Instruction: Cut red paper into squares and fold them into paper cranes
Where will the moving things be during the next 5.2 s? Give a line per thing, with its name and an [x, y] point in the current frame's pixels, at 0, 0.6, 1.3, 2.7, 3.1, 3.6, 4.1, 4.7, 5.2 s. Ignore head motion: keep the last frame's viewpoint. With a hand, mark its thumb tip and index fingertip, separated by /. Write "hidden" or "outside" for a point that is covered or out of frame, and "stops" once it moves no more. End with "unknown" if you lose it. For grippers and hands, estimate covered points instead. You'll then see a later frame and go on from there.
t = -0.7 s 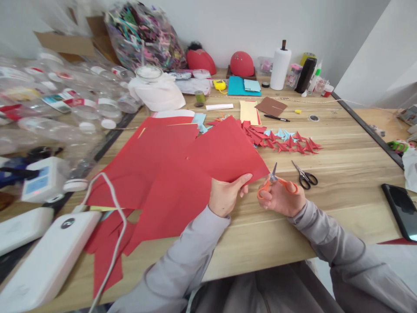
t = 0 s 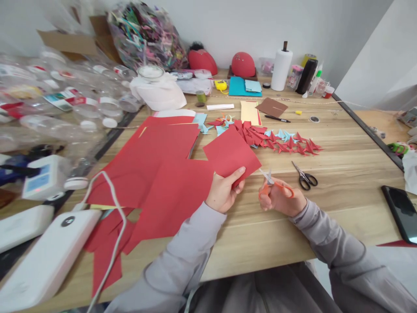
orange-handled scissors: [274, 183] [272, 183] [271, 183] [272, 184] [272, 183] [274, 181] [264, 184] [257, 184] [269, 171]
left hand: [248, 167]/[237, 168] [245, 163]/[238, 168] [245, 163]/[236, 167] [243, 161]/[240, 167] [248, 167]/[246, 171] [251, 169]/[247, 173] [251, 169]/[245, 174] [246, 173]/[242, 178] [243, 173]/[238, 174]
right hand: [284, 189]/[267, 191] [282, 187]/[267, 190] [284, 185]/[267, 188] [283, 185]/[267, 188] [282, 181]/[266, 188] [286, 180]/[270, 183] [285, 180]/[269, 184] [283, 182]/[267, 186] [276, 177]/[280, 171]

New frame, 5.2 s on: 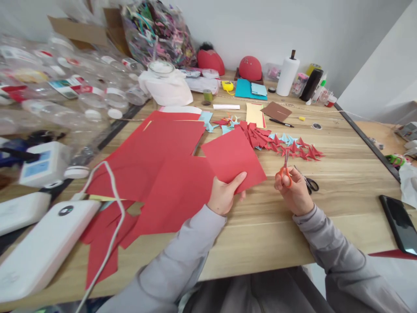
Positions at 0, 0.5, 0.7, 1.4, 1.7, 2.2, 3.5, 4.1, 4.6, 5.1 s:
red paper square: [233, 160] [243, 172] [243, 173] [248, 178] [244, 176] [237, 171] [234, 168] stops
orange-handled scissors: [285, 171] [271, 183] [268, 185] [324, 180] [315, 175] stops
black-handled scissors: [309, 183] [309, 183] [309, 183] [309, 183] [304, 184] [297, 185] [269, 188] [268, 189] [268, 188] [269, 184]
left hand: [249, 174]/[243, 174] [251, 176]/[246, 167] [248, 171]/[244, 166] [252, 176]/[248, 169] [250, 174]/[246, 167] [241, 166]/[234, 158] [235, 163]/[232, 159] [235, 163]/[230, 158] stops
right hand: [281, 179]/[284, 174] [264, 188]/[269, 178] [263, 191]/[270, 180] [318, 179]/[323, 177] [310, 178]/[310, 178] [310, 187]/[300, 179] [270, 202]/[265, 191] [268, 203]/[266, 190] [267, 201]/[265, 190] [268, 198]/[266, 186]

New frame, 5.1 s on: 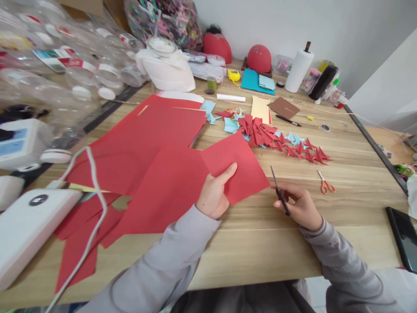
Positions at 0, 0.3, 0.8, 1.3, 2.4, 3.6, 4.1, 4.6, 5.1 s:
red paper square: [235, 168] [232, 165] [234, 166] [236, 168] [241, 171] [258, 189] [248, 186] [244, 183] [246, 183]
black-handled scissors: [280, 193] [280, 198] [280, 198] [279, 197] [276, 196] [285, 192] [283, 193] [283, 197] [282, 203]
left hand: [238, 162]/[231, 154] [235, 159]/[226, 151] [236, 161]/[230, 152] [237, 161]/[231, 153] [244, 167]/[238, 158] [259, 186]/[256, 176] [250, 176]/[243, 165] [245, 172]/[239, 162] [247, 174]/[242, 166]
right hand: [272, 203]/[269, 188] [273, 211]/[268, 196] [272, 211]/[268, 196] [271, 210]/[268, 196] [267, 209]/[268, 194] [276, 203]/[276, 188] [274, 205]/[272, 188] [273, 205]/[268, 194] [270, 208]/[267, 197]

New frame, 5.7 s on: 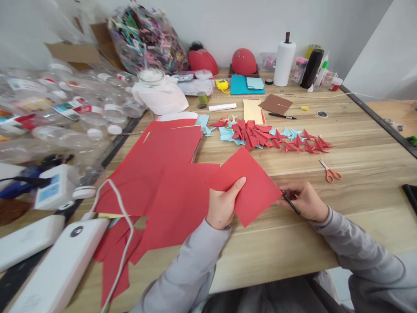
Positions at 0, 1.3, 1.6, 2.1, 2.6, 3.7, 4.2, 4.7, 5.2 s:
red paper square: [245, 185] [251, 190] [251, 190] [252, 191] [256, 196] [258, 197] [258, 198] [260, 200] [263, 203]
black-handled scissors: [287, 199] [284, 196] [284, 196] [283, 193] [284, 193] [284, 193] [284, 193] [283, 189] [286, 193]
left hand: [245, 177]/[240, 171] [251, 180]/[246, 171] [251, 180]/[246, 172] [253, 181]/[247, 172] [258, 185]/[252, 178] [260, 187]/[254, 180] [261, 187]/[255, 180] [262, 189]/[257, 182] [266, 192]/[261, 186]
right hand: [273, 206]/[272, 200] [275, 202]/[269, 197] [274, 202]/[269, 196] [275, 200]/[271, 194] [277, 200]/[270, 194] [277, 199]/[271, 192] [276, 199]/[269, 194] [278, 196]/[272, 191] [278, 197]/[272, 191]

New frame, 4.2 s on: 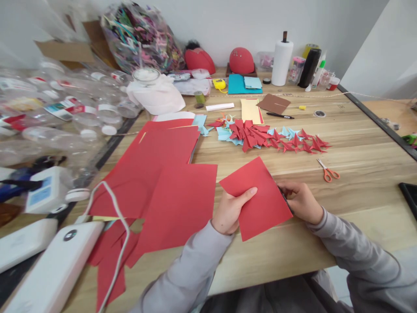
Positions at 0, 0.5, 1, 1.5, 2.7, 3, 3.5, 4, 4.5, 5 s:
red paper square: [256, 198] [258, 200] [261, 204] [264, 205] [269, 216] [273, 215] [267, 199] [255, 187] [213, 164] [257, 187]
black-handled scissors: [282, 193] [282, 189] [284, 193] [285, 193] [292, 186] [294, 184] [296, 175] [289, 175] [290, 171] [307, 168]
left hand: [258, 187]/[253, 180] [260, 189]/[255, 182] [263, 193]/[259, 186] [266, 194]/[262, 188] [260, 190]/[263, 193] [238, 176]/[243, 182] [261, 193]/[261, 192] [250, 183]/[249, 181] [209, 165]/[208, 164] [252, 179]/[248, 177]
right hand: [274, 199]/[267, 194] [276, 196]/[270, 191] [276, 197]/[270, 191] [274, 196]/[269, 192] [277, 199]/[279, 189] [280, 194]/[281, 188] [283, 180]/[284, 175] [279, 183]/[288, 171] [294, 176]/[289, 170] [316, 174]/[313, 175]

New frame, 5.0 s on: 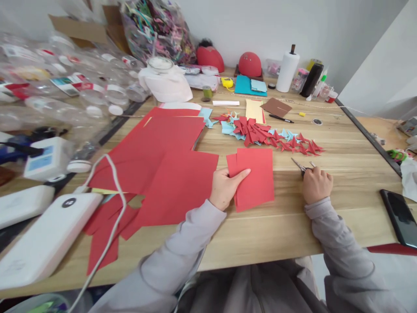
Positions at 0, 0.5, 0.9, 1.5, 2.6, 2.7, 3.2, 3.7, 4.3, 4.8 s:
red paper square: [255, 178] [282, 157] [272, 169] [266, 178] [264, 176] [264, 176] [266, 176] [262, 175] [264, 179] [265, 174]
red paper square: [233, 165] [244, 170] [218, 171] stops
left hand: [251, 170]/[247, 169] [238, 161]/[239, 171] [212, 168]/[200, 147] [259, 191]/[268, 182] [264, 190]/[268, 186] [262, 190]/[268, 186] [254, 184]/[261, 185] [254, 178]/[257, 183] [258, 180]/[260, 185] [260, 185]/[263, 181]
right hand: [309, 175]/[305, 175] [290, 156]/[291, 160] [282, 164]/[285, 173] [281, 165]/[287, 173] [276, 181]/[268, 180] [280, 177]/[271, 176] [284, 174]/[275, 171] [281, 182]/[272, 169] [273, 177]/[275, 177] [272, 180]/[274, 184]

